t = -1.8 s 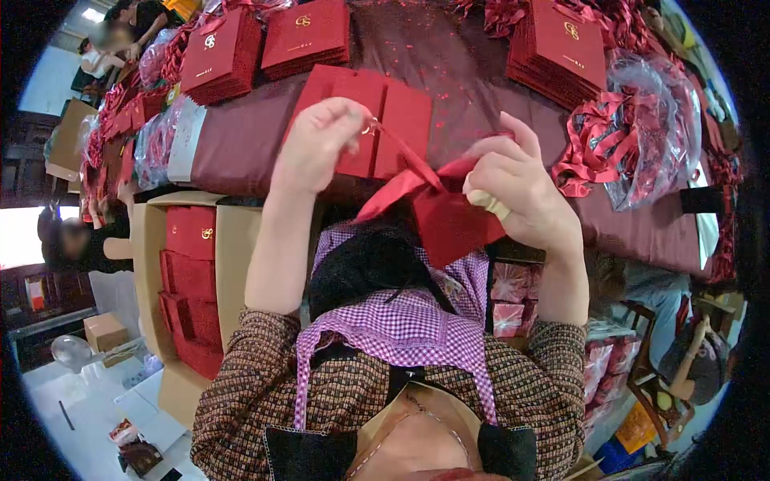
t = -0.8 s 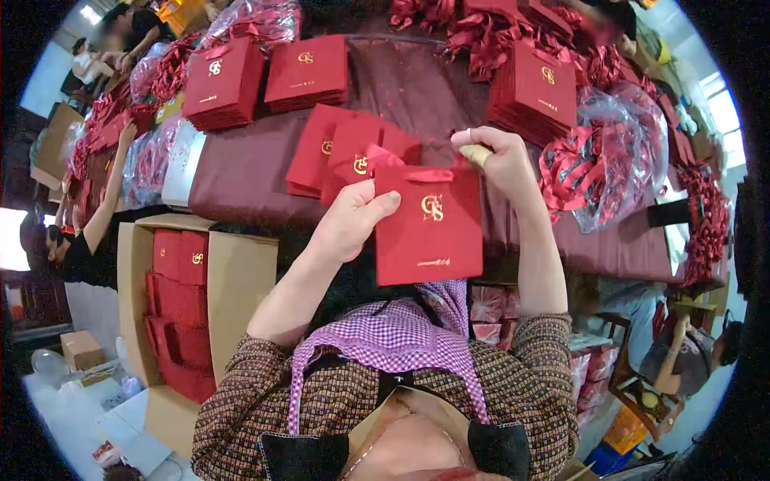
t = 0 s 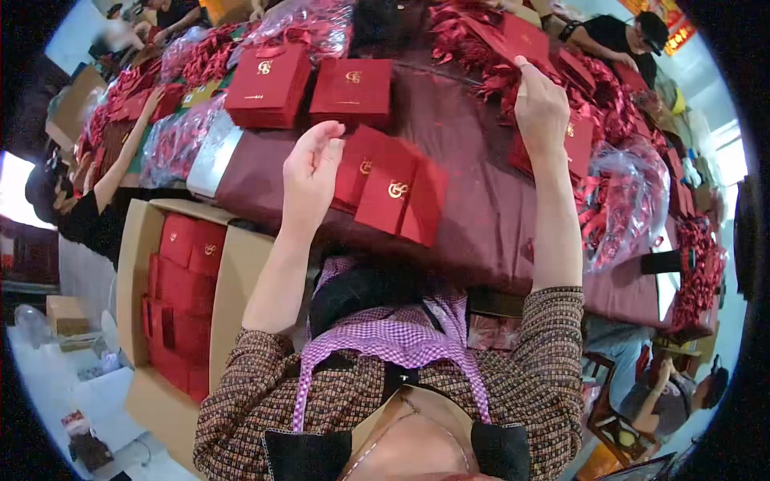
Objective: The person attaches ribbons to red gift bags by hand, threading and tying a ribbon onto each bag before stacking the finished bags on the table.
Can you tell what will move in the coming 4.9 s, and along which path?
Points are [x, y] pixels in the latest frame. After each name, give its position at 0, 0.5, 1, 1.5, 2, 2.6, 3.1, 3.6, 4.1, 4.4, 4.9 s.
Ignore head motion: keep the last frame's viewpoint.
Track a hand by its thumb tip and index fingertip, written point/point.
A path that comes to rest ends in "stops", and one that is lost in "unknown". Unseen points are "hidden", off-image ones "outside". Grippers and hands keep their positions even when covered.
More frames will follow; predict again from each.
red gift bag with gold logo: [496, 46] [474, 116] stops
red gift bag with gold logo: [403, 192] [411, 194] [430, 194] [443, 209] [437, 213] [439, 210] [450, 212] [451, 222] [449, 230] [448, 229] [467, 236]
red satin ribbon: hidden hidden [547, 246] [520, 230] [490, 251] [513, 246] [545, 218] [523, 229] [523, 227] [526, 232] [540, 240]
left hand: [333, 139]/[337, 125] [388, 175]/[373, 164] [397, 168]/[387, 158] [416, 181]/[409, 169] [410, 184]/[406, 171] [413, 186]/[409, 171] [425, 192]/[423, 175] [432, 200]/[429, 182] [434, 204]/[438, 186] [436, 199]/[446, 187] [448, 206]/[451, 197]
right hand: [526, 78]/[520, 60] [484, 159]/[479, 143] [553, 248]/[551, 235] [542, 228]/[546, 219] [517, 216]/[516, 196] [540, 194]/[543, 185] [483, 195]/[484, 185] [453, 203]/[457, 196] [449, 204]/[454, 200] [455, 207]/[462, 203] [468, 186]/[467, 175]

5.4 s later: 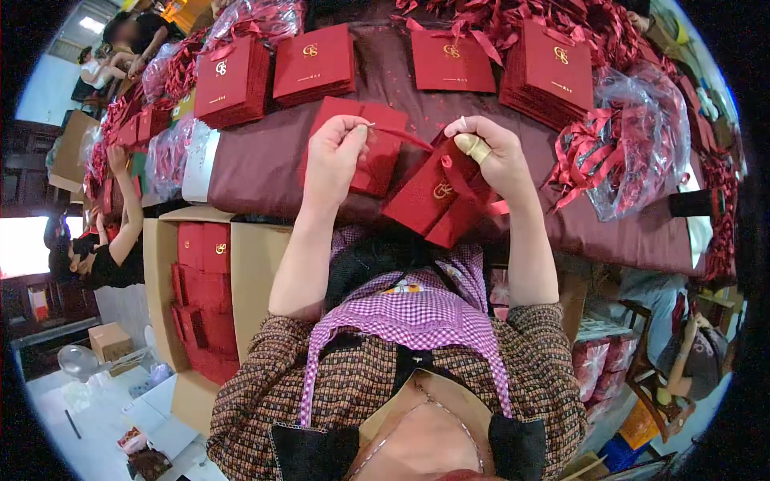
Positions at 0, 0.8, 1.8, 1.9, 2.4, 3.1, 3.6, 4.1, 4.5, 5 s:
red gift bag with gold logo: [443, 192] [443, 179] [442, 172] [442, 172] [444, 163] [445, 164] [445, 164] [438, 159] [451, 162] [454, 187]
red satin ribbon: [448, 162] [466, 183] [457, 161] [451, 155] [440, 150] [445, 150] [447, 150] [445, 145] [455, 140] [439, 147]
left hand: [363, 128]/[367, 125] [406, 168]/[398, 166] [398, 175]/[402, 161] [399, 177]/[403, 161] [405, 180]/[409, 161] [410, 181]/[413, 163] [411, 182]/[415, 166] [411, 186]/[417, 172] [422, 184]/[429, 173] [424, 190]/[430, 182]
right hand: [456, 137]/[453, 131] [527, 182]/[527, 171] [488, 199]/[485, 179] [472, 195]/[470, 185] [432, 192]/[435, 182] [435, 189]/[436, 181] [437, 187]/[440, 185] [434, 187]/[436, 184] [439, 192]/[444, 182] [460, 184]/[463, 161]

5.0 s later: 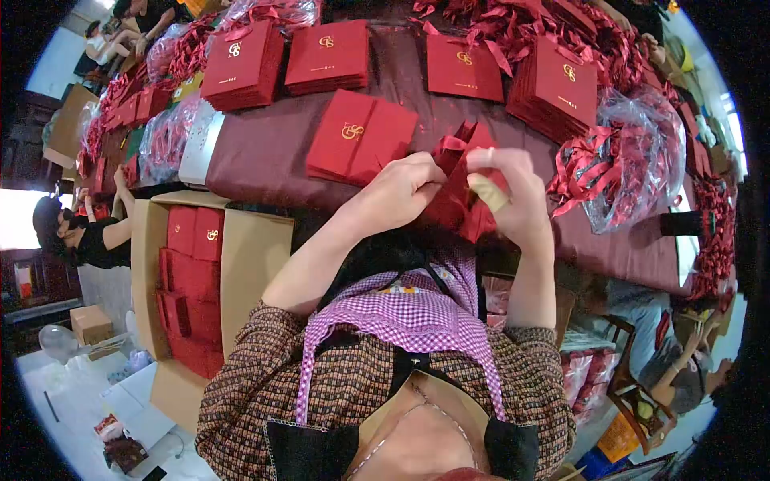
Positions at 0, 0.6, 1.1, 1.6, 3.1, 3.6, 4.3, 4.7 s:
red gift bag with gold logo: [463, 186] [466, 214] [460, 208] [456, 208] [440, 180] [438, 187] [436, 193] [435, 200]
red satin ribbon: [452, 147] [437, 173] [470, 189] [456, 165] [386, 124] [398, 127] [405, 134] [410, 140]
red satin ribbon: hidden hidden hidden hidden [568, 160] [531, 169] [534, 180] [533, 181]
left hand: [433, 187]/[440, 180] [375, 134]/[372, 125] [436, 198]/[429, 206] [428, 192]/[438, 194] [415, 150]/[414, 142] [420, 165]/[421, 148] [424, 169]/[426, 151] [428, 176]/[431, 160]
right hand: [471, 184]/[476, 161] [482, 184]/[484, 180] [483, 156]/[491, 153] [497, 137]/[505, 145] [548, 176]/[553, 170] [449, 164]/[452, 157] [446, 167]/[451, 162] [448, 172]/[452, 170]

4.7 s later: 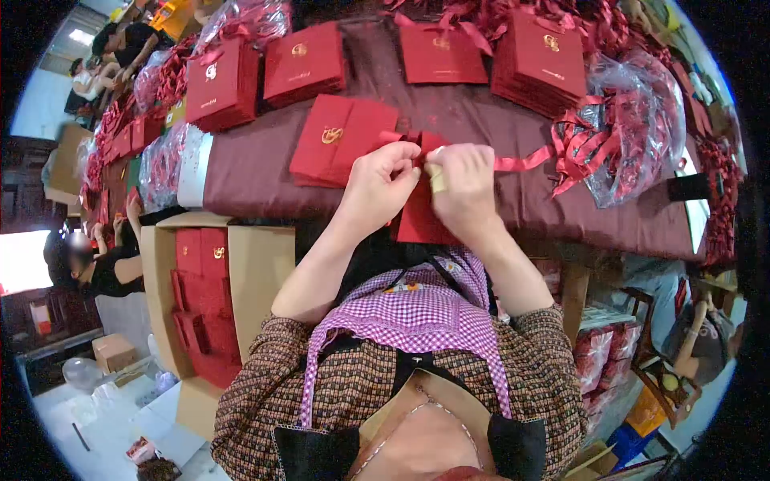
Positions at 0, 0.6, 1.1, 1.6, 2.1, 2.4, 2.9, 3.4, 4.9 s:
red gift bag with gold logo: [422, 195] [455, 202] [453, 214] [446, 218] [452, 212] [452, 215] [447, 218] [451, 213] [447, 179]
red satin ribbon: [390, 137] [405, 138] [411, 135] [392, 200] hidden hidden hidden hidden hidden
red satin ribbon: [522, 162] [547, 167] [557, 167] [428, 152] [476, 175] [464, 173] [453, 168] [428, 153] [459, 142]
left hand: [413, 172]/[414, 154] [437, 169]/[442, 154] [434, 175]/[437, 168] [379, 121]/[377, 106] [369, 146]/[381, 121] [414, 161]/[419, 137] [426, 153]/[426, 151] [424, 190]/[417, 180] [406, 178]/[414, 156]
right hand: [432, 165]/[435, 163] [458, 167]/[466, 165] [462, 174]/[458, 164] [467, 167]/[470, 163] [472, 158]/[471, 152] [466, 161]/[465, 156] [464, 167]/[462, 161] [459, 157]/[453, 148] [456, 187]/[454, 174]

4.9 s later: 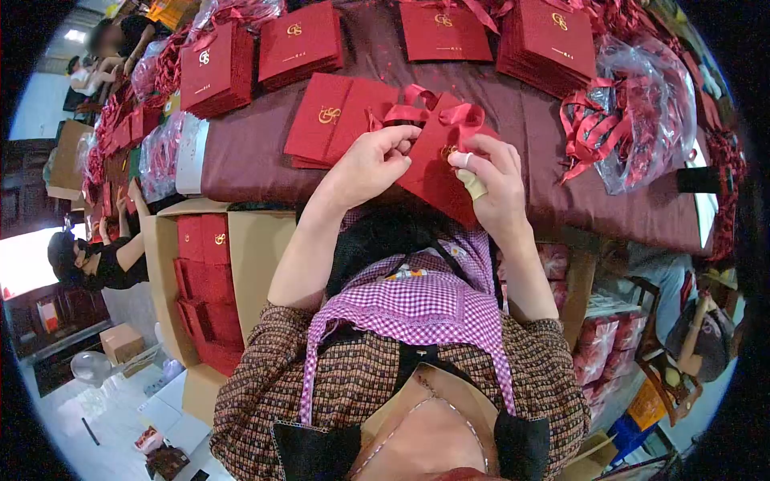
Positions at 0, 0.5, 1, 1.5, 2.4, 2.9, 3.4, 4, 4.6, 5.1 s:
red gift bag with gold logo: [451, 160] [458, 154] [458, 152] [457, 147] [464, 144] [472, 154] [459, 182] [464, 221] [428, 180] [519, 104]
red satin ribbon: [463, 120] [464, 129] [468, 126] [468, 122] [473, 120] [482, 130] [437, 111] [415, 152] [410, 122] hidden
left hand: [407, 159]/[416, 136] [416, 161]/[421, 145] [420, 159]/[426, 144] [420, 154]/[426, 137] [415, 151]/[426, 138] [423, 167]/[435, 157] [435, 170]/[444, 161] [369, 116]/[376, 116] [390, 119]/[405, 117] [423, 41]/[401, 55]
right hand: [460, 168]/[459, 155] [440, 177]/[444, 168] [445, 174]/[447, 162] [445, 169]/[445, 161] [444, 162]/[445, 157] [447, 171]/[452, 171] [453, 164]/[437, 140] [479, 191]/[473, 187] [443, 226]/[435, 141] [548, 147]/[543, 103]

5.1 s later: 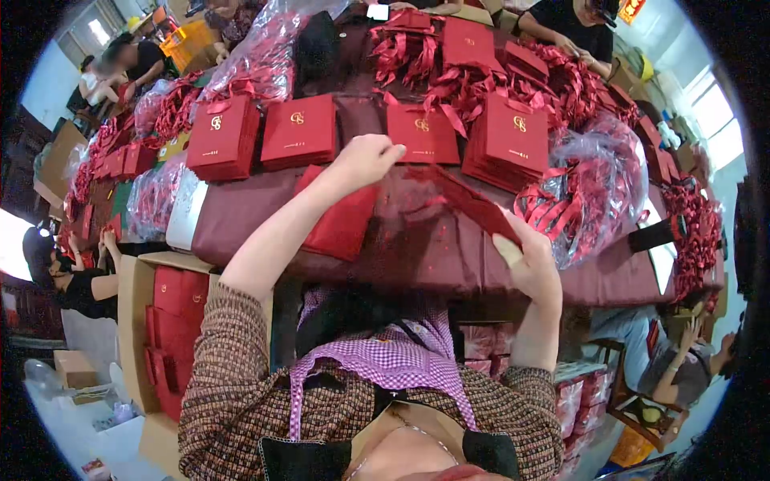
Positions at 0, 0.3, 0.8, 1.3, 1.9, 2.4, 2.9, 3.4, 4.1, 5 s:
red gift bag with gold logo: [475, 207] [486, 241] [499, 237] [532, 79] [414, 87] [416, 140] stops
red gift bag with gold logo: [340, 216] [340, 216] [340, 216] [340, 216] [340, 216] [340, 216] [340, 216] [340, 216] [335, 213] [370, 224]
left hand: [405, 150]/[386, 159] [436, 114]/[412, 100] [407, 68]/[399, 62] [422, 125]/[428, 114] [414, 153]/[409, 132] [395, 137]/[395, 121] [414, 144]/[416, 122] [316, 138]/[316, 129] [309, 192]/[296, 191] [343, 204]/[333, 196]
right hand: [496, 240]/[493, 206] [508, 267]/[506, 237] [524, 253]/[520, 240] [541, 111]/[556, 93] [437, 117]/[430, 96] [430, 166]/[417, 144] [497, 214]/[492, 213] [604, 431]/[596, 416] [586, 458]/[569, 463] [512, 245]/[513, 238]

